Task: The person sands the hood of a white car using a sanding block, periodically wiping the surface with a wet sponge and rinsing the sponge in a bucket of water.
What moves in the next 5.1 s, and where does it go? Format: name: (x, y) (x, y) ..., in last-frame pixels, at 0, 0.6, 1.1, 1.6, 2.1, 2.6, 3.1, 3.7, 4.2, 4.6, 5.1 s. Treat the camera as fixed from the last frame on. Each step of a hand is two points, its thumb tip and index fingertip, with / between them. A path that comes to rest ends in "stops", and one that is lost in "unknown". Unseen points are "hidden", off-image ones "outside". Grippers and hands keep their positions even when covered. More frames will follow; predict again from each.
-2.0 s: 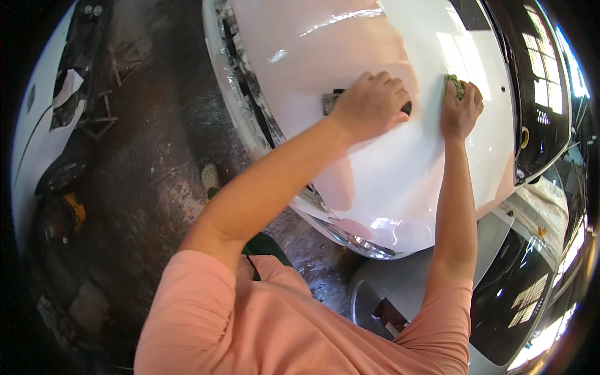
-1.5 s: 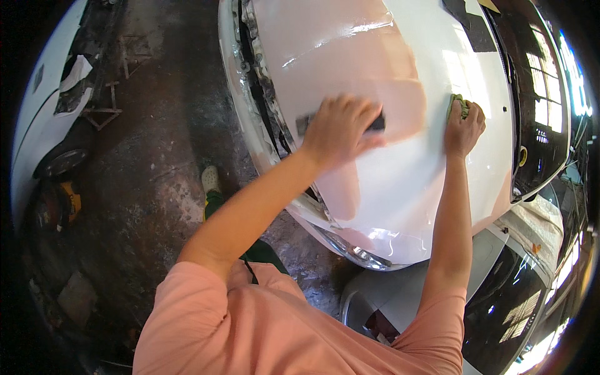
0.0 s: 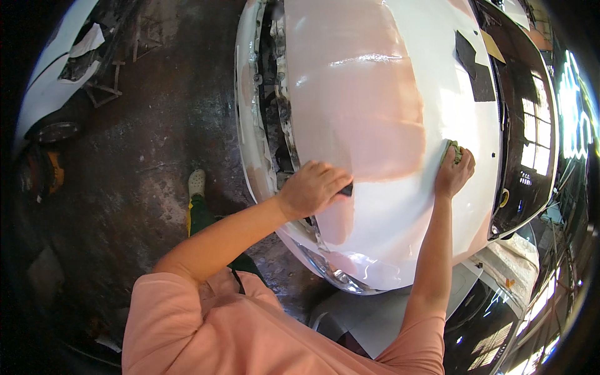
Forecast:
black sanding block: (328, 186) (336, 120) (326, 180) (337, 121) (344, 151) (344, 173) (348, 143) (312, 140) (212, 180) (183, 177) (347, 110)
left hand: (344, 202)/(350, 179) (350, 143)/(352, 119) (342, 187)/(346, 163) (351, 136)/(351, 110) (355, 162)/(356, 139) (354, 182)/(356, 160) (359, 152)/(359, 126) (323, 149)/(308, 122) (196, 163)/(195, 159) (157, 159)/(171, 168) (126, 249)/(131, 250)
right hand: (452, 148)/(461, 149) (451, 146)/(459, 147) (450, 147)/(457, 148) (450, 146)/(457, 146) (448, 145)/(456, 145) (449, 145)/(457, 144) (449, 145)/(457, 145) (452, 146)/(459, 146) (249, 179)/(269, 141) (175, 189)/(163, 163) (332, 120)/(315, 102)

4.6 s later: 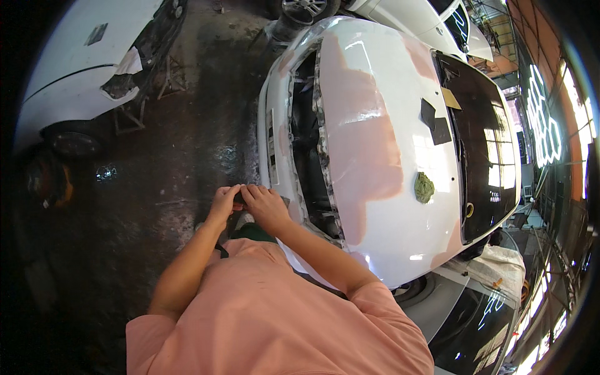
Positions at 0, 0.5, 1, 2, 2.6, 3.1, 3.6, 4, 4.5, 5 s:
black sanding block: (258, 199) (360, 160) (351, 160) (353, 161) (344, 159) (343, 148) (345, 130) (341, 152) (299, 284) (270, 305)
left hand: (238, 184)/(242, 193) (158, 269)/(161, 271) (184, 255)/(187, 259) (185, 276)/(189, 279) (192, 261)/(195, 264) (194, 275)/(197, 279) (191, 275)/(194, 278) (159, 230)/(160, 232) (299, 140)/(298, 121) (336, 145)/(329, 122)
right hand: (250, 207)/(245, 187) (352, 167)/(343, 156) (347, 169)/(331, 163) (346, 171)/(332, 164) (336, 166)/(322, 160) (334, 152)/(322, 146) (337, 134)/(328, 127) (334, 158)/(321, 148) (290, 284)/(300, 277) (209, 333)/(213, 334)

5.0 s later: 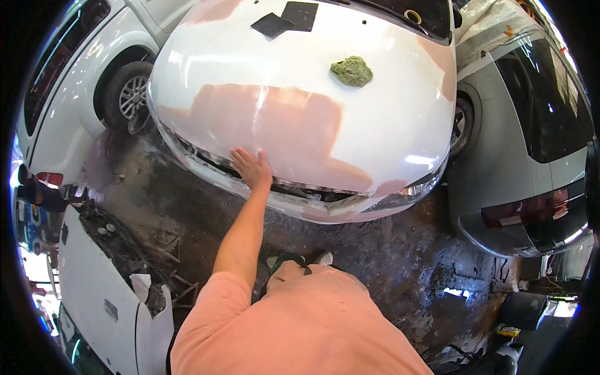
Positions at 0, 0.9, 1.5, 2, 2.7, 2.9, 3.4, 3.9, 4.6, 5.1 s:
black sanding block: (380, 277) (384, 316) hidden hidden (336, 308) (315, 316) (284, 279) (253, 235) (215, 229) (191, 223)
crumpled green cloth: (352, 71) (352, 71) (352, 71) (355, 73) (315, 161) (274, 190) (173, 244) (158, 264) (128, 214) (141, 128)
left hand: (261, 151)/(236, 147) (386, 217)/(376, 197) (380, 145)/(374, 120) (359, 87)/(357, 64) (312, 169)/(319, 158) (272, 195)/(278, 184) (175, 242)/(169, 240) (157, 261)/(155, 261) (126, 207)/(129, 208) (141, 126)/(143, 124)
right hand: (374, 332)/(379, 328) (379, 316)/(385, 312) (358, 310)/(360, 313) (360, 282)/(365, 284) (330, 304)/(337, 306) (310, 313)/(318, 314) (302, 305)/(311, 305) (243, 230)/(251, 226) (215, 214)/(227, 215) (186, 217)/(196, 220)

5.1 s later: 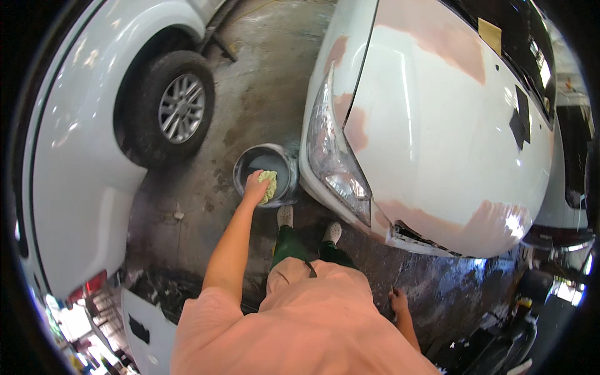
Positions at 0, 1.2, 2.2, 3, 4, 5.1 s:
black sanding block: (394, 297) (334, 329) (335, 343) (415, 337) (511, 250) (514, 245)
crumpled green cloth: (267, 185) (262, 182) (460, 290) (530, 227) (532, 226) hidden
left hand: (269, 183)/(263, 174) (262, 181)/(261, 171) (463, 282)/(468, 276) (521, 230)/(528, 216) (522, 226)/(535, 222) unknown
right hand: (389, 294)/(393, 290) (330, 332)/(336, 334) (338, 340)/(335, 340) (418, 334)/(414, 336) (513, 246)/(514, 245) (516, 244)/(517, 243)

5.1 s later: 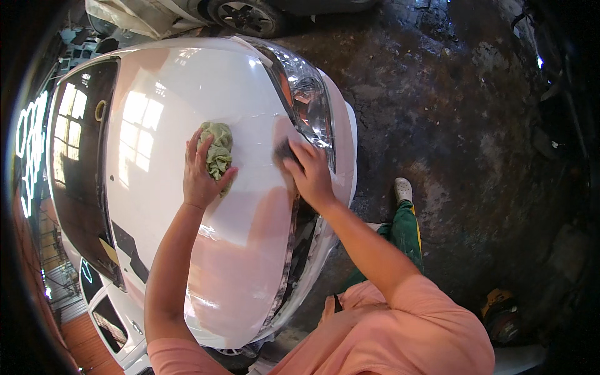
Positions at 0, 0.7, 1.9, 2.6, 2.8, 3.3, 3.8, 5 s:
black sanding block: (290, 156) (297, 132) (283, 137) (275, 109) (269, 151) (281, 103) (268, 132) (296, 135)
right hand: (285, 156)/(291, 136) (295, 146)/(300, 126) (281, 142)/(286, 121) (271, 124)/(274, 105) (267, 153)/(270, 133) (275, 120)/(280, 100) (268, 142)/(272, 121) (294, 142)/(298, 122)

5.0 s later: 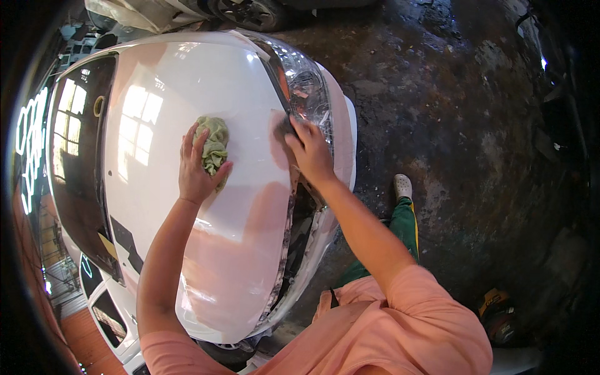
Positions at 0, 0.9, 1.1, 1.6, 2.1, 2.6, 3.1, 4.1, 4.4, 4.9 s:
black sanding block: (291, 131) (304, 172) (286, 124) (268, 125) (275, 154) (305, 167) (289, 137) (277, 142) (268, 154) (277, 112)
right hand: (288, 139)/(293, 118) (300, 173)/(302, 153) (285, 138)/(290, 116) (270, 134)/(274, 115) (270, 156)/(274, 135) (298, 164)/(302, 144) (290, 152)/(296, 131) (275, 145)/(282, 126) (266, 155)/(271, 135) (272, 126)/(277, 107)

